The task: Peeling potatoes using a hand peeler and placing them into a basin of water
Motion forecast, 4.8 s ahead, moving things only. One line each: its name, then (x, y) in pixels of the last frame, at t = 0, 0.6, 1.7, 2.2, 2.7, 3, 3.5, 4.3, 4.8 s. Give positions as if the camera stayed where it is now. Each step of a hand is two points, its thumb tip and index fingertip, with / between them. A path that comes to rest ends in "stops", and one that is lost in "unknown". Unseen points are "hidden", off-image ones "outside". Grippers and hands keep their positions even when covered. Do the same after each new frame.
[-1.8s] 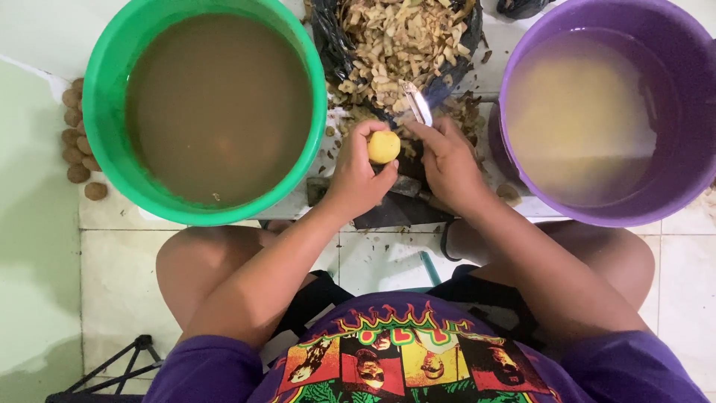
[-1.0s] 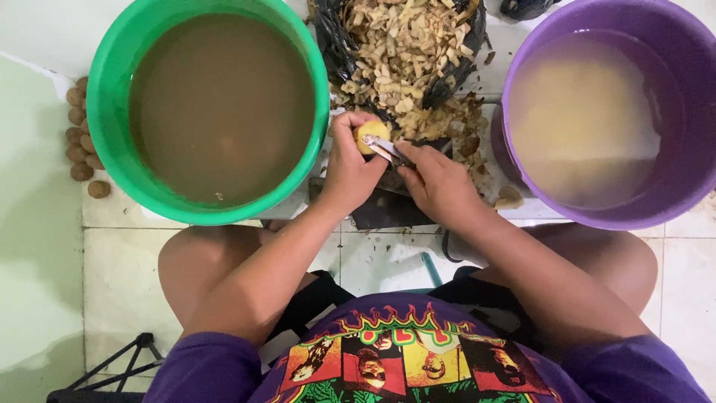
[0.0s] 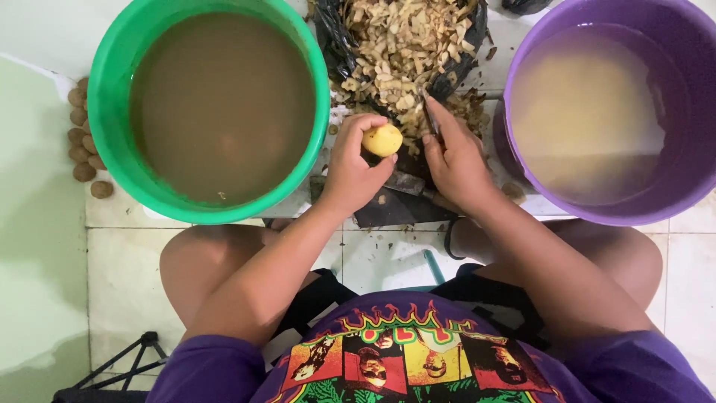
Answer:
peeled yellow potato: (383, 140) (371, 136) (382, 151) (382, 149) (371, 136) (368, 140) (364, 129) (377, 142) (381, 135)
metal peeler with orange handle: (434, 125) (408, 137) (404, 154) (428, 120) (422, 126) (410, 140) (398, 159) (427, 118) (425, 121)
left hand: (393, 154)/(382, 123) (377, 156)/(370, 120) (377, 171)/(376, 128) (391, 173)/(377, 126) (365, 139)/(376, 113) (359, 129)/(371, 115) (347, 118)/(360, 106) (370, 138)/(372, 119) (374, 134)/(370, 110)
right hand: (429, 135)/(430, 97) (413, 151)/(414, 124) (406, 162)/(402, 134) (428, 137)/(419, 125) (418, 144)/(416, 130) (412, 151)/(414, 131) (400, 169)/(398, 148) (429, 132)/(413, 124) (428, 137)/(408, 116)

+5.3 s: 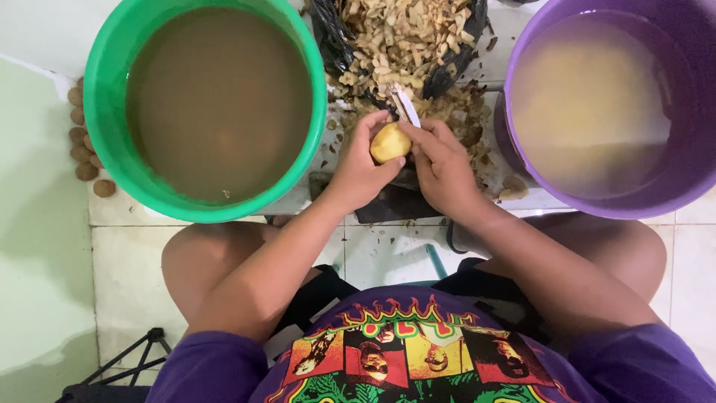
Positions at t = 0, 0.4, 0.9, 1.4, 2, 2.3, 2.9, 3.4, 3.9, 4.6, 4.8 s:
peeled yellow potato: (390, 143) (376, 134) (374, 123) (373, 123) (370, 129) (369, 128) (366, 136) (362, 130) (370, 131) stops
metal peeler with orange handle: (414, 123) (399, 146) (395, 150) (393, 149) (397, 143) (398, 143) (398, 136) (423, 112) (428, 115) (397, 148) (398, 145)
left hand: (399, 159)/(382, 114) (392, 160)/(373, 110) (393, 157)/(372, 99) (394, 155)/(373, 100) (395, 154)/(372, 105) (396, 157)/(372, 100) (401, 148)/(368, 109) (395, 138)/(351, 100) (390, 146)/(362, 103) (387, 134)/(362, 103) (385, 143)/(373, 106)
right hand: (418, 145)/(401, 122) (400, 157)/(396, 134) (406, 159)/(399, 142) (405, 159)/(401, 144) (409, 156)/(404, 139) (410, 155)/(401, 137) (410, 154)/(404, 135) (430, 133)/(419, 108) (431, 135)/(411, 119) (403, 159)/(395, 136) (404, 157)/(398, 132)

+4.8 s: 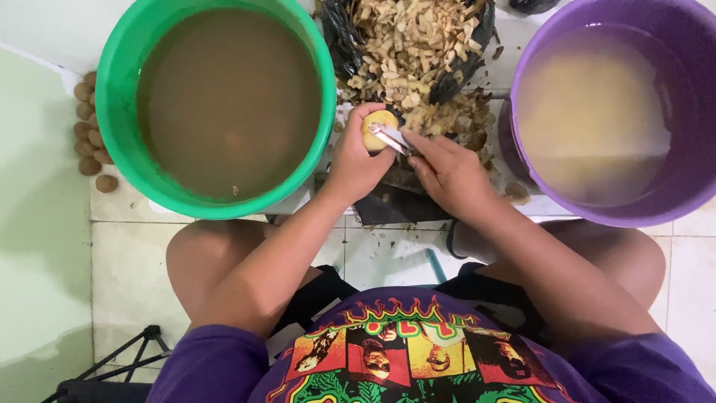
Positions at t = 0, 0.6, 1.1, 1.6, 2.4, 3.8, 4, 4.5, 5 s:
metal peeler with orange handle: (406, 148) (410, 138) (431, 119) (404, 151) (426, 132) (406, 151) (407, 146) (411, 139) (432, 130)
left hand: (394, 145)/(383, 109) (410, 158)/(386, 126) (396, 146)/(380, 109) (394, 157)/(385, 110) (417, 150)/(390, 124) (401, 159)/(381, 108) (405, 157)/(381, 112) (406, 153)/(375, 119) (394, 147)/(379, 123)
right hand: (412, 160)/(407, 135) (416, 155)/(414, 124) (436, 142)/(422, 120) (408, 162)/(407, 140) (427, 140)/(427, 111) (407, 166)/(408, 139) (410, 163)/(410, 138) (419, 156)/(421, 129) (434, 140)/(434, 99)

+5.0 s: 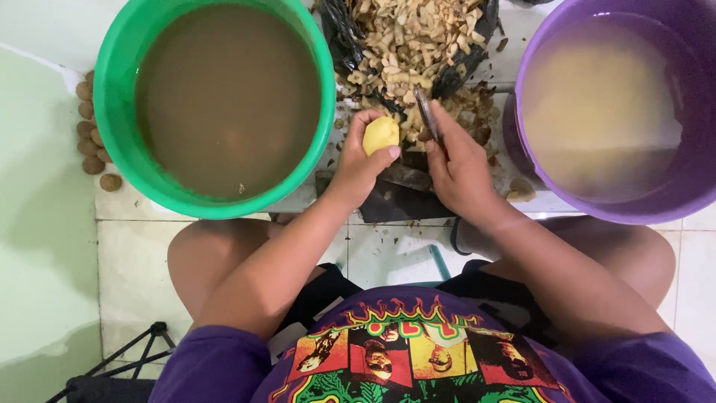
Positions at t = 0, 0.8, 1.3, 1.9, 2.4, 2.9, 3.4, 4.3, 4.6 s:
metal peeler with orange handle: (432, 127) (424, 128) (408, 148) (406, 143) (407, 144) (435, 125) (437, 127) (420, 140) (410, 149)
left hand: (393, 144)/(379, 119) (389, 140)/(381, 112) (396, 150)/(374, 100) (401, 154)/(379, 110) (401, 149)/(377, 112) (404, 150)/(377, 113) (405, 159)/(383, 118) (382, 141)/(386, 107) (391, 151)/(385, 109)
right hand: (434, 136)/(434, 94) (433, 147)/(428, 119) (410, 165)/(409, 140) (412, 164)/(411, 141) (414, 165)/(414, 143) (436, 141)/(445, 102) (436, 144)/(440, 98) (419, 151)/(427, 121) (412, 162)/(410, 136)

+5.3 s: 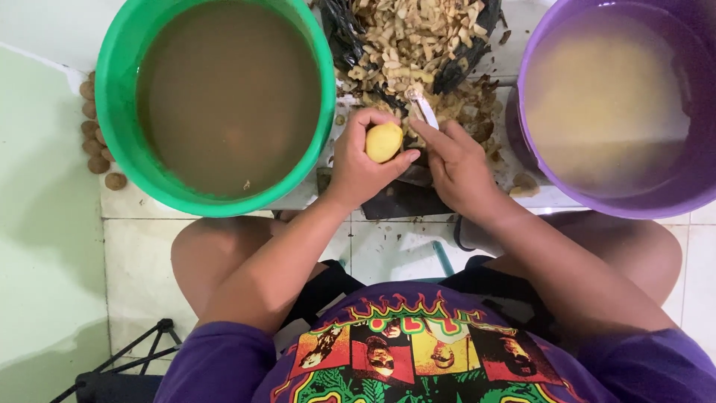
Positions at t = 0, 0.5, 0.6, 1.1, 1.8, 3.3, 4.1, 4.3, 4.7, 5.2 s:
peeled yellow potato: (384, 141) (385, 132) (384, 136) (386, 132) (385, 136) (378, 129) (383, 126) (381, 125) (379, 133) (381, 128)
metal peeler with orange handle: (431, 121) (416, 137) (411, 140) (408, 145) (430, 126) (405, 148) (408, 146) (407, 145) (408, 140) (410, 134)
left hand: (418, 154)/(383, 122) (406, 142)/(386, 111) (407, 145)/(387, 108) (407, 149)/(386, 104) (407, 149)/(379, 112) (361, 117)/(377, 105) (402, 159)/(382, 98) (406, 159)/(380, 99) (411, 156)/(390, 110) (409, 153)/(393, 102)
right hand: (435, 143)/(416, 121) (420, 152)/(421, 124) (416, 155)/(415, 127) (414, 161)/(409, 134) (432, 145)/(411, 127) (404, 165)/(406, 138) (410, 164)/(410, 138) (419, 163)/(408, 140) (422, 161)/(411, 135) (425, 156)/(414, 131)

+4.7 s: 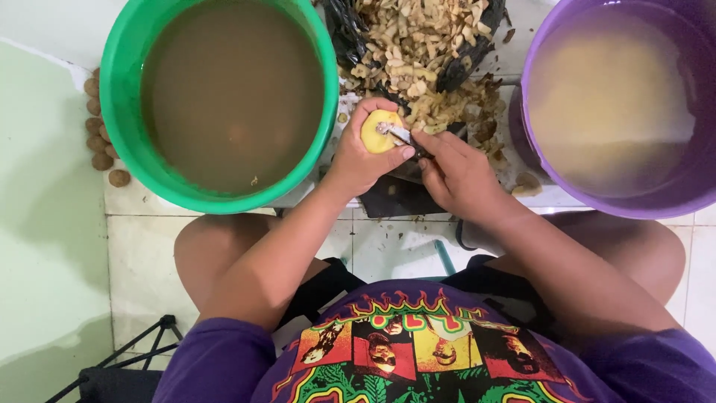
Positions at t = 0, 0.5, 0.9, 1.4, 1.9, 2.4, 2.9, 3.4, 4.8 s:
metal peeler with orange handle: (411, 139) (412, 133) (406, 144) (404, 147) (410, 135) (428, 122) (444, 104) (442, 123) (411, 143)
left hand: (414, 154)/(393, 108) (412, 151)/(396, 100) (407, 158)/(387, 98) (409, 162)/(388, 96) (412, 152)/(385, 105) (418, 142)/(378, 108) (407, 148)/(379, 98) (406, 152)/(376, 99) (402, 149)/(385, 93)
right hand: (425, 159)/(414, 133) (427, 154)/(417, 129) (419, 161)/(410, 139) (420, 161)/(408, 138) (425, 157)/(413, 130) (432, 139)/(431, 108) (449, 131)/(434, 94) (440, 136)/(451, 90) (416, 162)/(415, 140)

